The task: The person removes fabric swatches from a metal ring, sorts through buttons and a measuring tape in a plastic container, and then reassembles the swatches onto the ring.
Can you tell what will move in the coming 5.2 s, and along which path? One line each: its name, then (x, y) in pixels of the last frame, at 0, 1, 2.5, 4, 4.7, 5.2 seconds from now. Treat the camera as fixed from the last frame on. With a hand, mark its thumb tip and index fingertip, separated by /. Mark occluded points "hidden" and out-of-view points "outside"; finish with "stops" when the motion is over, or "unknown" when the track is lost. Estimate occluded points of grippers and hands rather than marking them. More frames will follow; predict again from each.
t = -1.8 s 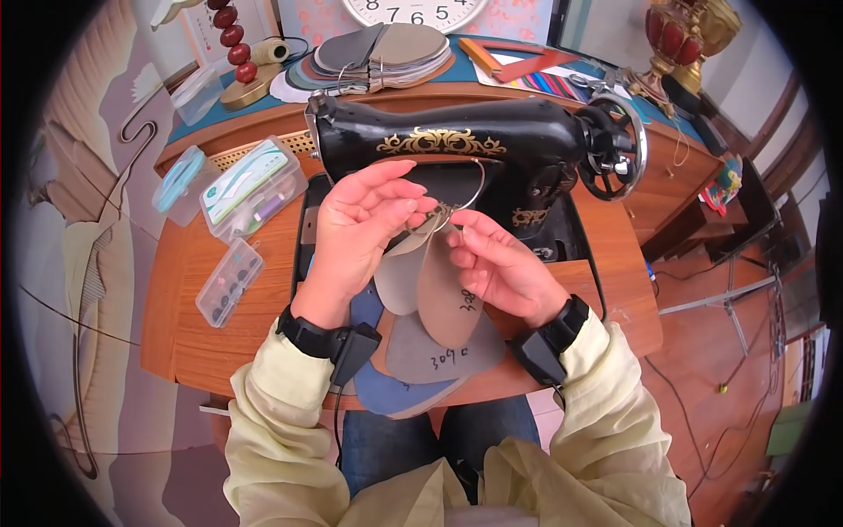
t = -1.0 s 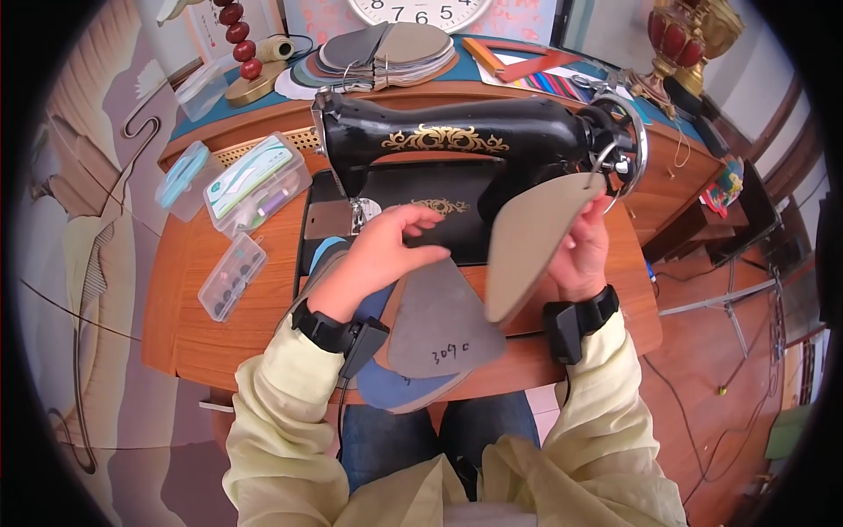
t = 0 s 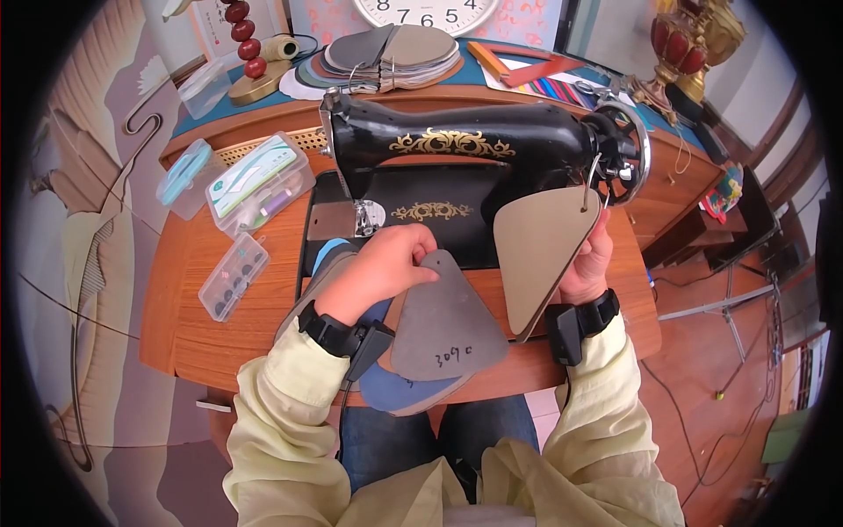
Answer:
metal ring with bunch of fabric swatches: (547, 248) (475, 270) (529, 237) (469, 276) (512, 242) (515, 242)
grey swatch marked 3090: (447, 321) (462, 248) (517, 241) hidden hidden hidden
brown swatch with white sticker: (391, 331) (391, 331) (439, 319) (417, 268) (503, 246) (508, 242)
black swatch with white label: hidden hidden (485, 318) (485, 318) (439, 315) (437, 311)
left hand: (436, 277)/(430, 254) (440, 222)/(454, 204) (431, 287)/(421, 256) (427, 203)/(441, 200) (446, 281)/(435, 249) (433, 280)/(425, 247)
right hand: (602, 210)/(585, 212) (502, 228)/(496, 235) (574, 200)/(558, 187) (494, 226)/(488, 231) (564, 199)/(557, 191) (564, 201)/(554, 191)

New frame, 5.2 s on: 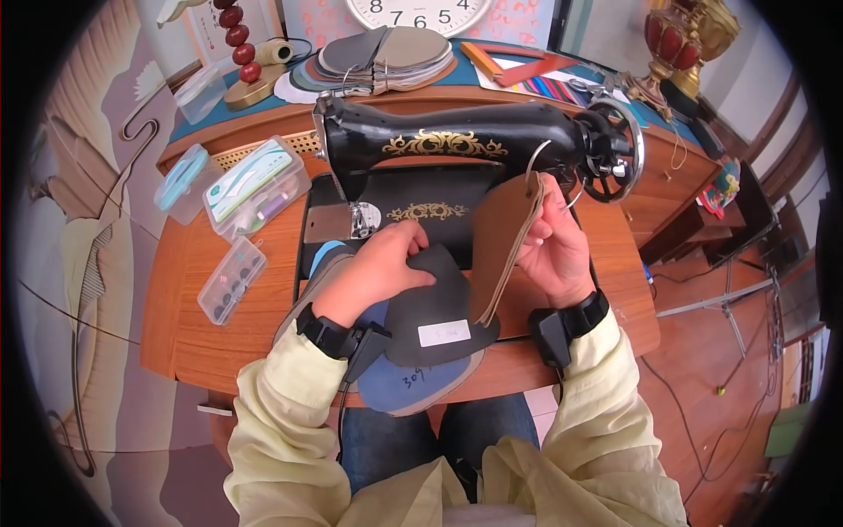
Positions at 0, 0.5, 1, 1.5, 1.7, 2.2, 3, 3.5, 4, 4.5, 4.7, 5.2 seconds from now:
metal ring with bunch of fabric swatches: (508, 241) (514, 239) (515, 241) (511, 243) (509, 243) (496, 251) (487, 251) (454, 267) stops
brown swatch with white sticker: (501, 241) (507, 242) (509, 243) (504, 244) (501, 244) (490, 251) (479, 252) (441, 261) hidden hidden hidden hidden
black swatch with white label: (433, 311) (430, 255) (429, 243) (426, 244) (425, 244) (423, 242) (423, 242) (418, 243) (419, 237) (427, 231) (426, 231) (418, 260)
left hand: (429, 280)/(421, 247) (430, 223)/(421, 208) (408, 193)/(416, 190) (409, 193)/(415, 192) (408, 193)/(414, 191) (408, 193)/(415, 192) (414, 197)/(418, 189) (420, 203)/(421, 190) (419, 206)/(424, 190) (426, 207)/(434, 181) (424, 205)/(434, 182) (433, 216)/(441, 210)
right hand: (556, 199)/(547, 189) (560, 199)/(552, 193) (559, 203)/(548, 198) (557, 201)/(546, 199) (555, 202)/(545, 199) (535, 212)/(528, 212) (526, 214)/(521, 212) (496, 223)/(494, 229) unknown

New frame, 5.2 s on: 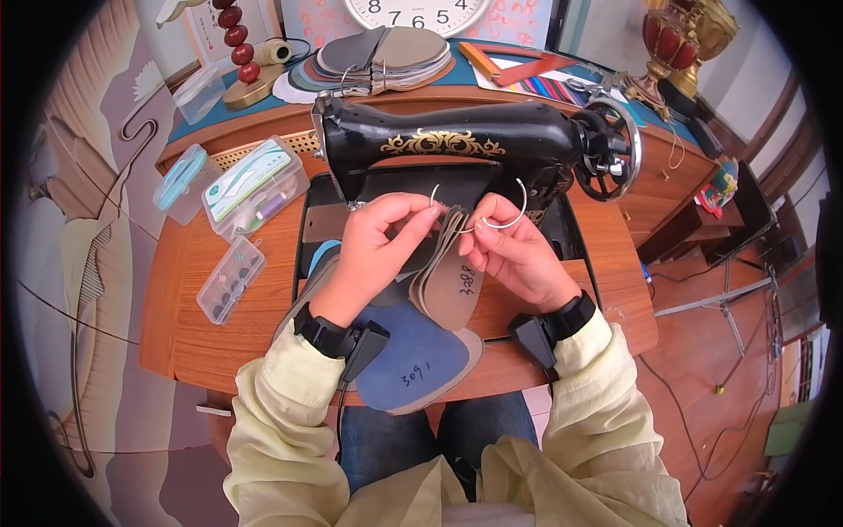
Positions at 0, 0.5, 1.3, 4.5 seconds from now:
left hand: (431, 215)/(439, 209) (424, 210)/(432, 214) (435, 219)/(440, 213) (432, 331)/(436, 306)

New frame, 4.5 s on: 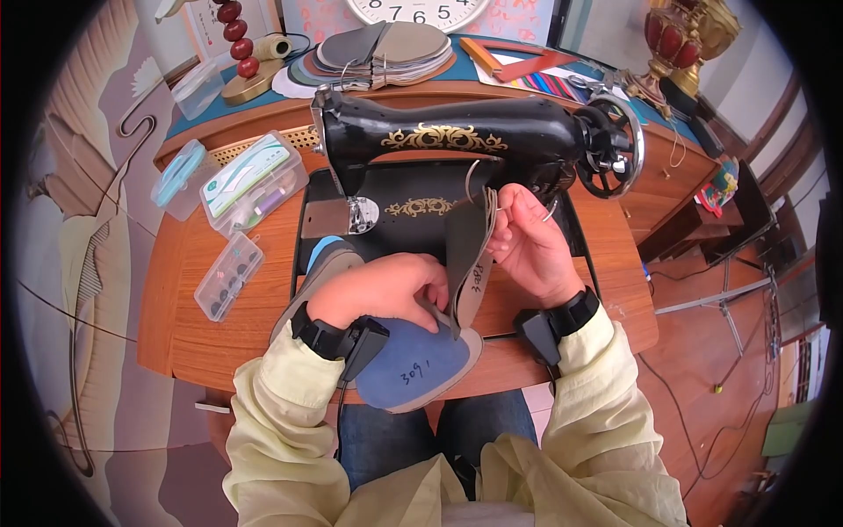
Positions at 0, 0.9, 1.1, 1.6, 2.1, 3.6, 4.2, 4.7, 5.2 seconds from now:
black swatch with white label: hidden (455, 252) (453, 251) (453, 251) (452, 252) hidden (449, 266) (442, 272) hidden
blue swatch marked 3091: (408, 356) (408, 356) (408, 356) (410, 357) (410, 358) (413, 358) (419, 337) stops
left hand: (433, 328)/(437, 303) (431, 329)/(433, 298) (430, 329)/(435, 294) (429, 330)/(434, 297) (431, 324)/(438, 289) (427, 330)/(431, 289) (432, 297)/(426, 278) (420, 304)/(423, 271) (400, 309)/(403, 278)

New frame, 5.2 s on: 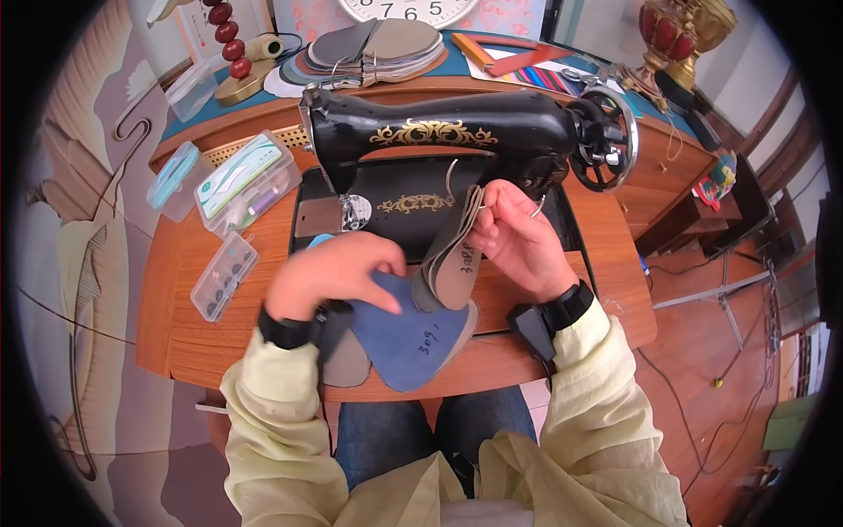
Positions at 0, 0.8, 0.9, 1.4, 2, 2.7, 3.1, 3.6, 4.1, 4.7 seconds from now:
metal ring with bunch of fabric swatches: (464, 255) (489, 261) (490, 264) (488, 272) (488, 262) (489, 242) (486, 245) (468, 260) (466, 282) (457, 282)
blue swatch marked 3091: (407, 331) (430, 234) (431, 233) (438, 265) (471, 269) (480, 243) (478, 242) (462, 264) (459, 295) hidden
light grey swatch with white sticker: (465, 329) (465, 329) (465, 329) (465, 329) (465, 329) (409, 317) (412, 321) (380, 294) (431, 281) (437, 306)
left hand: (392, 306)/(395, 275) (427, 175)/(428, 171) (426, 176)/(425, 171) (432, 213)/(444, 193) (448, 271)/(460, 231) (382, 318)/(354, 271) (392, 302)/(372, 269) (384, 233)/(379, 199) (434, 233)/(447, 207) (457, 284)/(461, 254)

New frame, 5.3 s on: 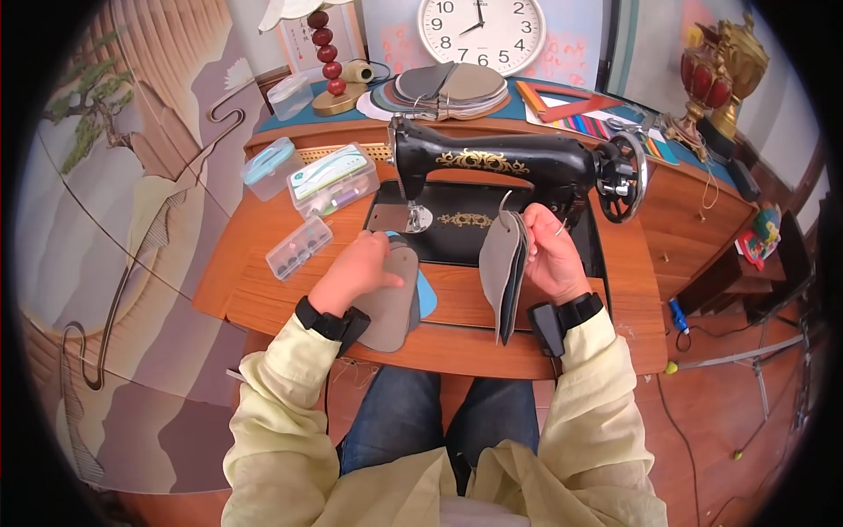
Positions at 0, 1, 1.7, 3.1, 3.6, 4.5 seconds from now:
metal ring with bunch of fabric swatches: (506, 266) (494, 268) (477, 267) (488, 267) (497, 271) (496, 273)
light grey swatch with white sticker: (498, 260) (489, 267) (473, 273) stops
taupe fabric swatch: (385, 300) (467, 212) (461, 223) (467, 246) stops
left hand: (398, 284)/(382, 254) (470, 207)/(470, 190) (462, 225)/(469, 209) (465, 243)/(469, 232) stops
right hand: (540, 217)/(529, 223) (534, 221)/(524, 232) (516, 223)/(511, 236) (507, 239)/(497, 226) (499, 238)/(498, 234) (499, 233)/(497, 232)

